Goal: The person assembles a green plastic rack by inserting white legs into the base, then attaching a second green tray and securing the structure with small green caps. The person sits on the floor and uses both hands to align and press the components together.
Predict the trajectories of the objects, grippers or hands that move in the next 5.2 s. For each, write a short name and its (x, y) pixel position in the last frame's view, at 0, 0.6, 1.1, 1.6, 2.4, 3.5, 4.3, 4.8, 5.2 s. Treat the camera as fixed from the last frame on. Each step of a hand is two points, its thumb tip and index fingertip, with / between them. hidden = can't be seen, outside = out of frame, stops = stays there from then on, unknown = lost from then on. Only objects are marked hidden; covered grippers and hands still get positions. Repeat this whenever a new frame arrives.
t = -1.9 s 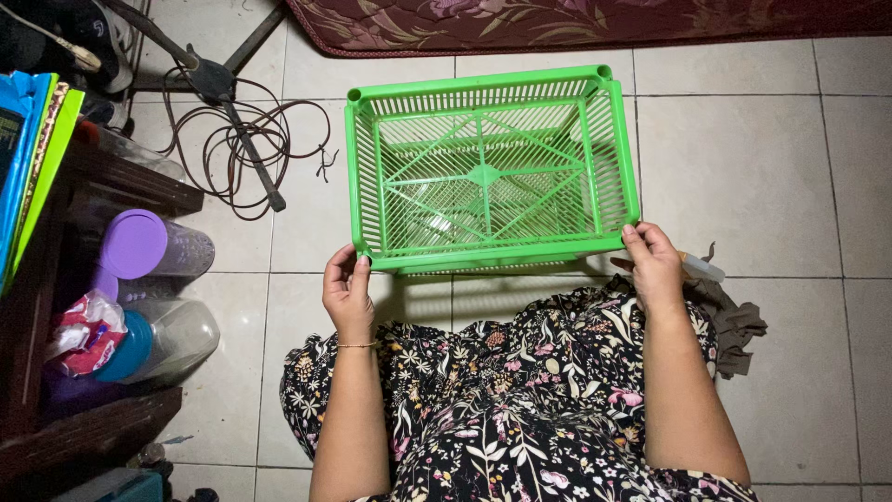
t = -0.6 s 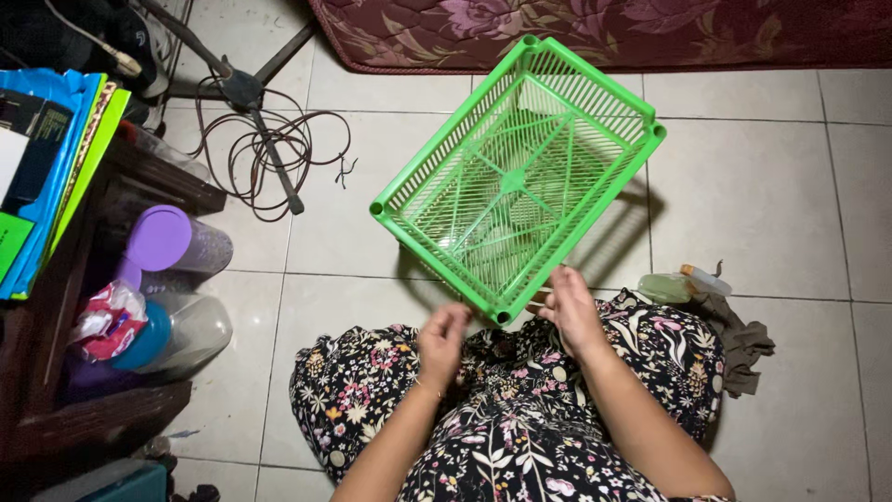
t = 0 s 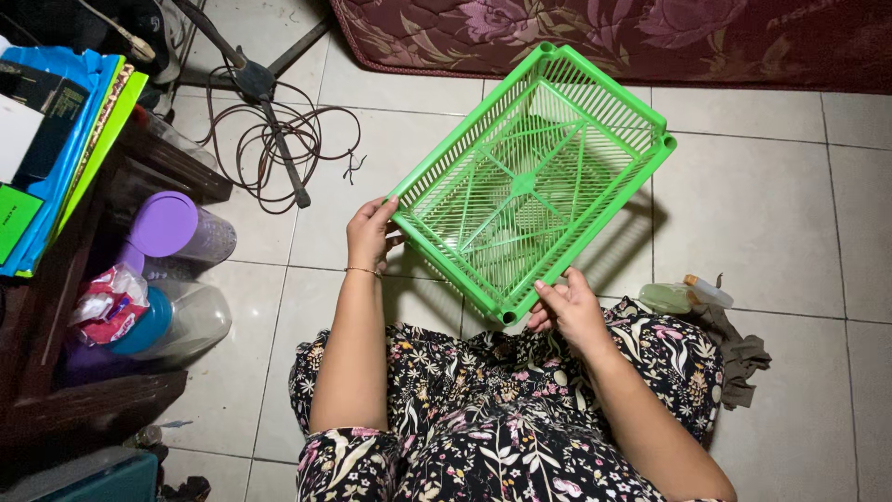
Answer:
green plastic tray: (524, 184) (504, 175) (499, 181) (501, 180) (509, 167) (538, 171) (556, 129) (555, 117) (544, 139)
green rack base with white legs: (510, 223) (497, 215) (492, 218) (493, 216) (496, 208) (519, 213) (503, 209) (518, 209) (508, 198)
white plastic tube leg: hidden hidden hidden hidden hidden hidden (668, 184) (675, 164) (654, 197)
left hand: (394, 199)/(396, 201) (399, 251)/(400, 250) (415, 289)/(414, 282) (495, 341)/(483, 312) (375, 212)/(387, 204) (445, 273)/(454, 265) (467, 212)/(497, 238) (494, 215)/(517, 222) (453, 234)/(472, 249)
right hand: (541, 284)/(544, 273) (571, 257)/(576, 246) (601, 280)/(591, 289) (625, 256)/(617, 253) (611, 211)/(631, 175) (563, 189)/(585, 172) (533, 171)/(542, 182) (543, 144)/(557, 162) (501, 198)/(516, 210)

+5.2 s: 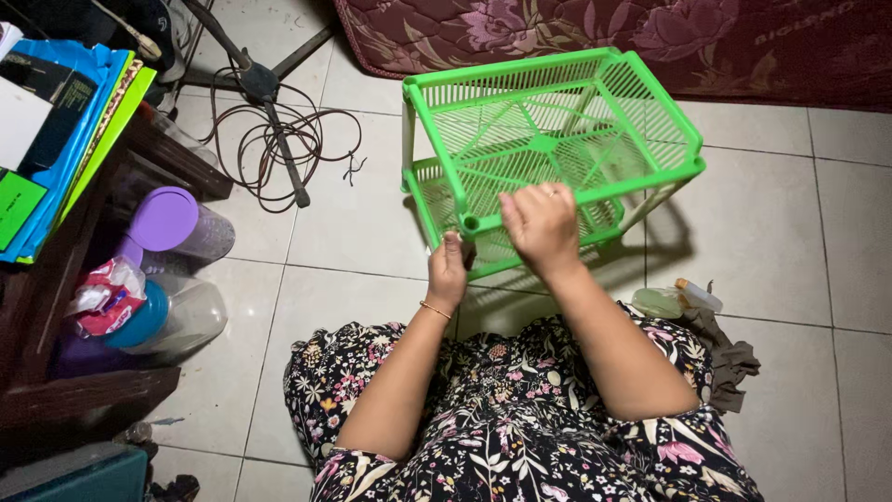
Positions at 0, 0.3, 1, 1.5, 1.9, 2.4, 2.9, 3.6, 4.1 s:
green plastic tray: (545, 142) (531, 164) (524, 159) (512, 153) (512, 156) (512, 158) (504, 166) (514, 173) (481, 172)
green rack base with white legs: (507, 199) (510, 208) (509, 197) (502, 194) (501, 194) (501, 197) (493, 203) (501, 211) (476, 211)
white plastic tube leg: (651, 204) (630, 225) (628, 221) hidden hidden hidden hidden hidden hidden
left hand: (451, 233)/(469, 248) (419, 245)/(449, 258) (432, 251)/(422, 237) (410, 236)/(404, 220) (405, 231)/(398, 217) (407, 248)/(399, 226) (471, 298)/(462, 286) (394, 246)/(369, 215) (404, 288)/(394, 269)
right hand: (500, 199)/(515, 211) (470, 241)/(483, 243) (570, 253)/(573, 241) (623, 215)/(636, 201) (625, 222)/(635, 210) (527, 271)/(566, 229) (563, 237)/(573, 208) (516, 309)/(556, 272) (561, 279)/(571, 252)

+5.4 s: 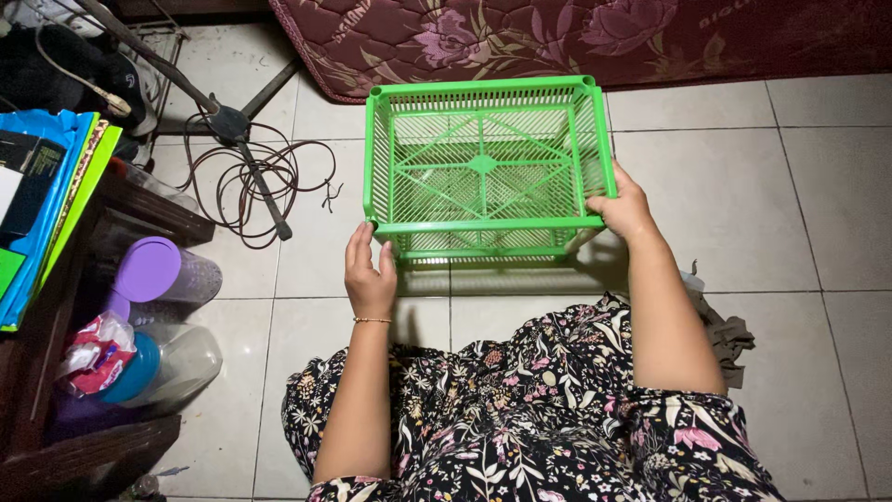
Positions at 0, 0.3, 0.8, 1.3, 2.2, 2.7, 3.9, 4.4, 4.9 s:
green plastic tray: (484, 163) (484, 163) (486, 159) (482, 160) (485, 171) (482, 174) (481, 172) (459, 161) (448, 150)
green rack base with white legs: (477, 206) (477, 206) (479, 203) (476, 204) (478, 216) (478, 217) (476, 215) (466, 228) (459, 232)
left hand: (386, 244)/(370, 223) (386, 249)/(359, 226) (384, 242)/(382, 231) (383, 242)/(379, 230) (414, 265)/(410, 260) (413, 260)/(409, 261) (416, 276)/(396, 258) (363, 254)/(356, 241) (336, 226)/(331, 213)
right hand: (589, 202)/(602, 155) (594, 185)/(608, 154) (578, 241)/(580, 232) (577, 237)/(577, 233) (610, 205)/(624, 177) (578, 215)/(591, 190) (457, 252)/(459, 232) (601, 187)/(599, 175) (589, 164)/(582, 156)

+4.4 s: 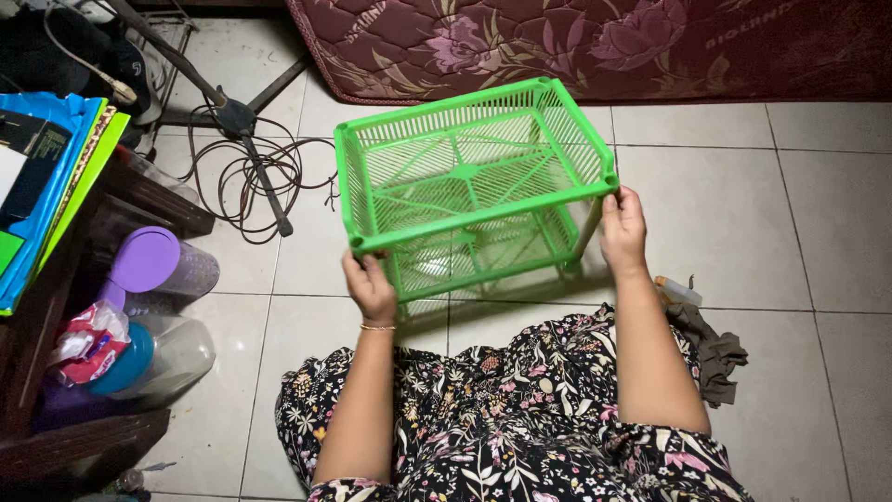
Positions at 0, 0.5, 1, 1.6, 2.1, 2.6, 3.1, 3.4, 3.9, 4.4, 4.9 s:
green plastic tray: (470, 167) (460, 157) (460, 153) (475, 203) (505, 187) (538, 185) (475, 180) (468, 205) (462, 207) (466, 152) (472, 134)
green rack base with white legs: (474, 234) (467, 238) (464, 234) (469, 243) (491, 230) (517, 230) (472, 222) (463, 240) (457, 242) (461, 239) (471, 232)
white plastic tube leg: (588, 230) hidden hidden hidden hidden hidden hidden hidden hidden (569, 254) (579, 243)
left hand: (370, 256)/(364, 242) (345, 227)/(341, 214) (342, 226)/(341, 210) (377, 302)/(371, 281) (453, 314)/(451, 301) (422, 253)/(392, 231) (411, 297)/(406, 278) (507, 369)/(491, 328) (351, 243)/(328, 218) (343, 199)/(337, 186) (348, 176)/(343, 167)
right hand: (609, 200)/(607, 188) (599, 176)/(592, 168) (598, 178)/(594, 169) (621, 239)/(610, 230) (584, 250)/(602, 247) (520, 313)/(544, 281) (563, 284)/(569, 239) (571, 259)/(599, 241) (524, 333)/(525, 318) (585, 213)/(584, 198) (609, 171)/(603, 161)

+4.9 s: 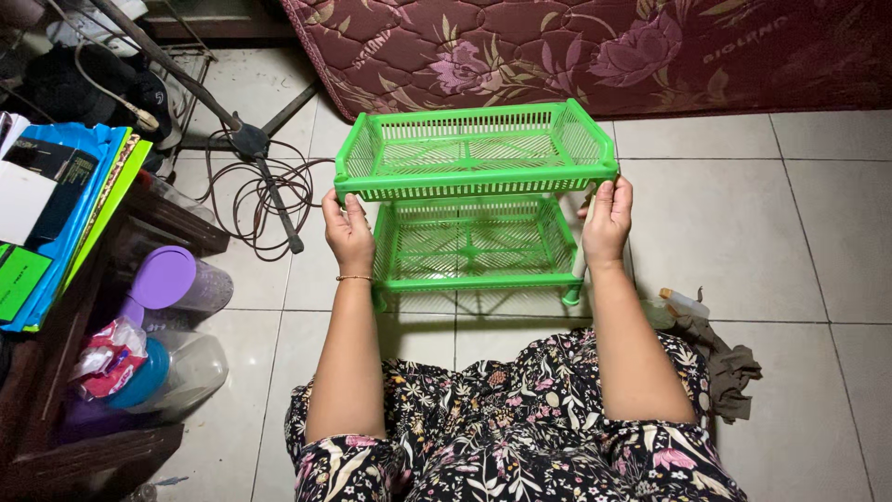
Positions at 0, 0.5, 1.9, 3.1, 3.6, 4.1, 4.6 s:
green plastic tray: (471, 153) (472, 176) (479, 251) (593, 154) (579, 212) stops
green rack base with white legs: (472, 248) (469, 261) (474, 295) (451, 284) (391, 288) (404, 274) (396, 278)
white plastic tube leg: (580, 257) (588, 260) hidden (566, 302) (492, 293) (511, 272) (503, 285)
left hand: (352, 196)/(348, 188) (356, 236)/(347, 223) (340, 215)/(354, 209) (379, 317)/(362, 313) (315, 321)/(308, 317) (293, 329)/(286, 321) (379, 338)/(342, 332)
right hand: (608, 185)/(601, 176) (644, 180)/(604, 191) (617, 239)/(610, 230) (648, 252)/(647, 248) (579, 280)/(589, 283) (546, 293)/(560, 271) (488, 289)/(497, 283)

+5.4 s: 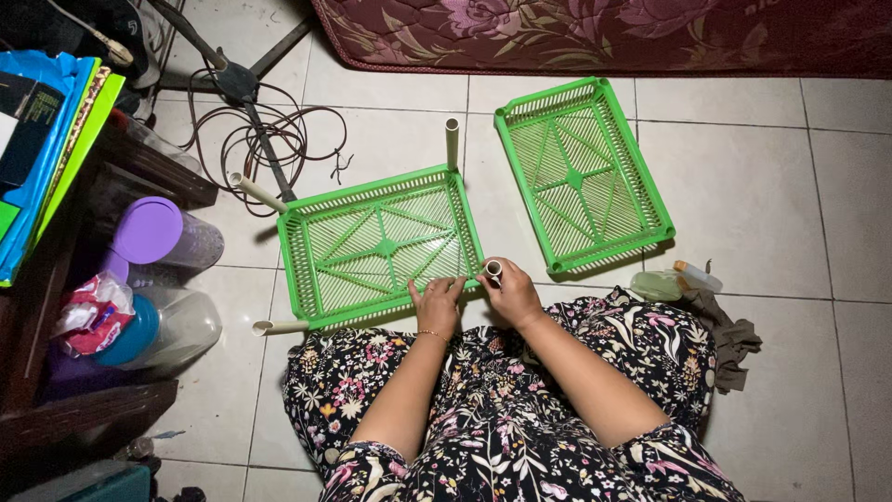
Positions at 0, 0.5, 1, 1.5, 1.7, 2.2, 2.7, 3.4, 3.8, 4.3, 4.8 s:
green plastic tray: (581, 177) (581, 177) (564, 179) (541, 195) (533, 197) (537, 203) stops
green rack base with white legs: (383, 248) (378, 253) (344, 255) stops
white plastic tube leg: (492, 272) (482, 277) (441, 272) (428, 274) (427, 271) (433, 273) (435, 276) (485, 231) (648, 227) (657, 239) (669, 243)
left hand: (458, 301)/(465, 280) (451, 302)/(457, 285) (414, 302)/(424, 284) (406, 305)/(412, 284) (419, 299)/(418, 282) (430, 294)/(429, 282) (430, 297)/(430, 290) (432, 293)/(431, 281) stops
right hand: (478, 277)/(487, 266) (522, 254)/(516, 232) (552, 252)/(547, 244) (586, 256)/(571, 253) (587, 255)/(574, 254) (479, 288)/(476, 266) (435, 284)/(436, 272) (479, 232)/(496, 214) (652, 223)/(678, 209) (661, 232)/(683, 219) (674, 235)/(696, 225)

